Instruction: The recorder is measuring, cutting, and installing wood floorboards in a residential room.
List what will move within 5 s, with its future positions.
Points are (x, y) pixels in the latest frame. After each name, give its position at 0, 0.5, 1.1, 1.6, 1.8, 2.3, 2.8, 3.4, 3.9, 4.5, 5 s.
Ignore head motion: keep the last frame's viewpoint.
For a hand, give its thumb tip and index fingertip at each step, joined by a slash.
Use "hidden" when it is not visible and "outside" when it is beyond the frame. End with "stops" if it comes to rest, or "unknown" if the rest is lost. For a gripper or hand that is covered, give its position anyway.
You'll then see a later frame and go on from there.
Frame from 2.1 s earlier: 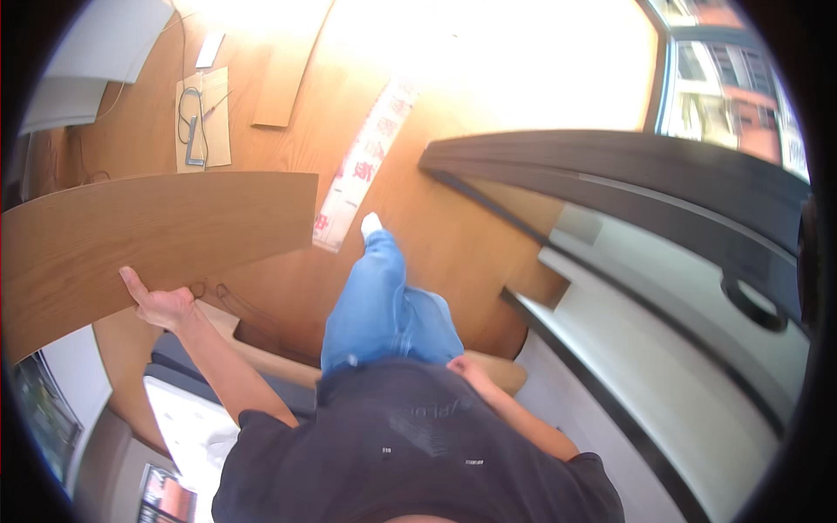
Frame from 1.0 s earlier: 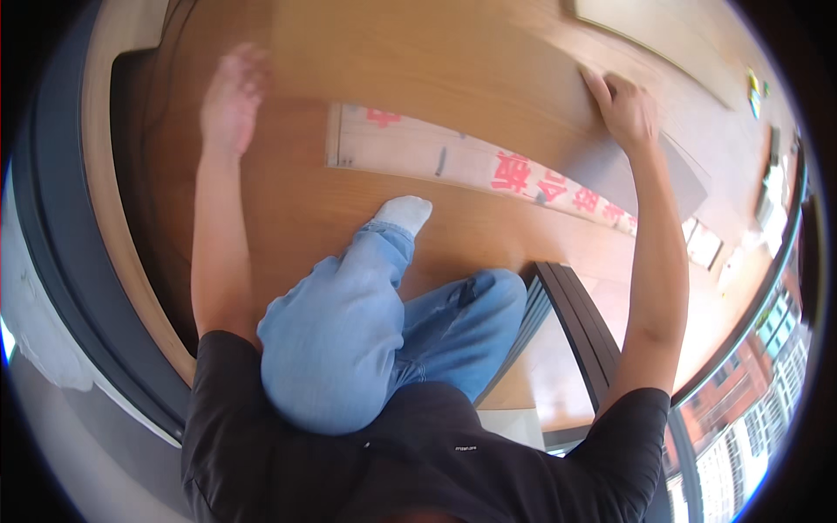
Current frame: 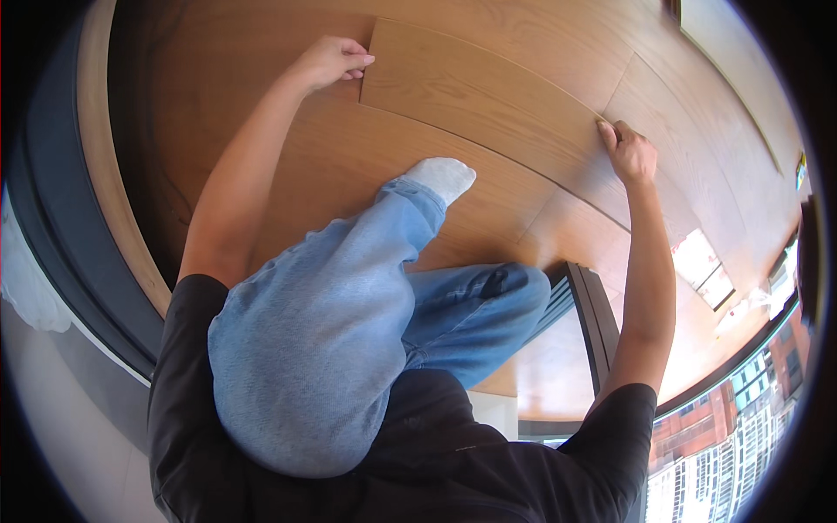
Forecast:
wood floorboard: (523, 118) (539, 128) (535, 132) (540, 150) (550, 144) stops
left hand: (373, 56)/(366, 59) (370, 37)/(356, 55) (349, 37)/(336, 53) (415, 15)/(392, 7) (514, 30)/(525, 3) (520, 53)/(539, 15) (519, 55)/(538, 19) (511, 61)/(532, 27) (524, 65)/(544, 28) (515, 84)/(531, 49) unknown
right hand: (600, 123)/(614, 136) (596, 118)/(604, 123) (589, 119)/(601, 120) (589, 129)/(604, 117) (579, 132)/(599, 118) (653, 116)/(682, 123) (671, 103)/(703, 116) unknown

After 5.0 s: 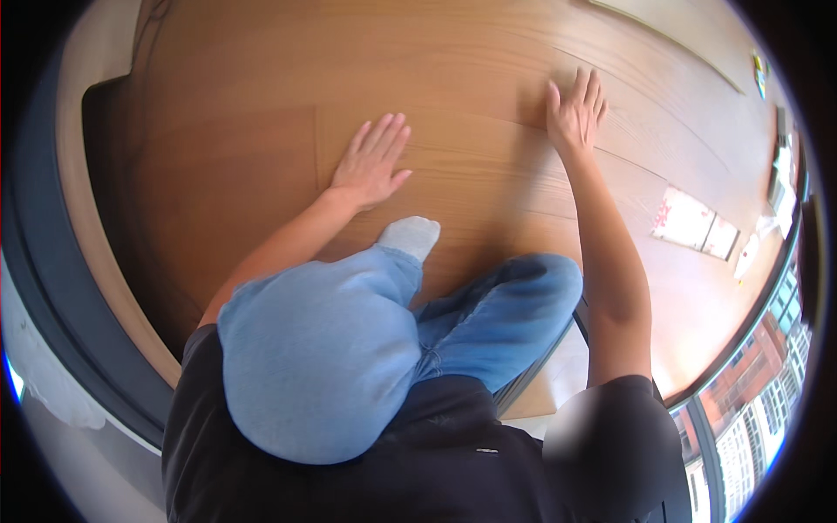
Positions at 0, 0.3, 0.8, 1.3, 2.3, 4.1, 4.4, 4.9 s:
right hand: (549, 86)/(582, 71) (533, 96)/(574, 80) (537, 88)/(561, 70) (536, 89)/(557, 70) (556, 98)/(578, 84) stops

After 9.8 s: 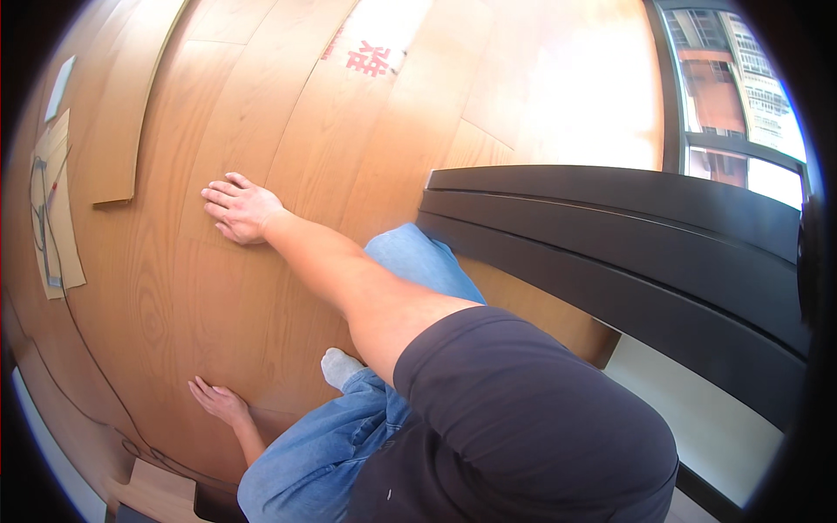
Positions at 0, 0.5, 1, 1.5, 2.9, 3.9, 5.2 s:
right hand: (219, 226)/(209, 205) (219, 227)/(210, 205) (222, 226)/(212, 204) (223, 226)/(213, 204) (224, 231)/(213, 210) (220, 226)/(204, 209) (249, 169)/(242, 135)

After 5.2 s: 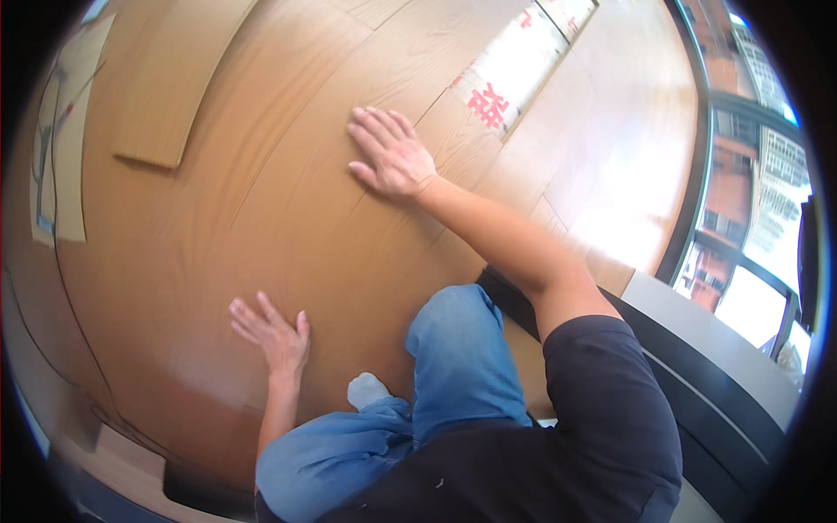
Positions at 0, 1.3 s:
left hand: (295, 313)/(257, 294) (396, 90)/(410, 64)
right hand: (355, 161)/(358, 121) (543, 125)/(565, 120)

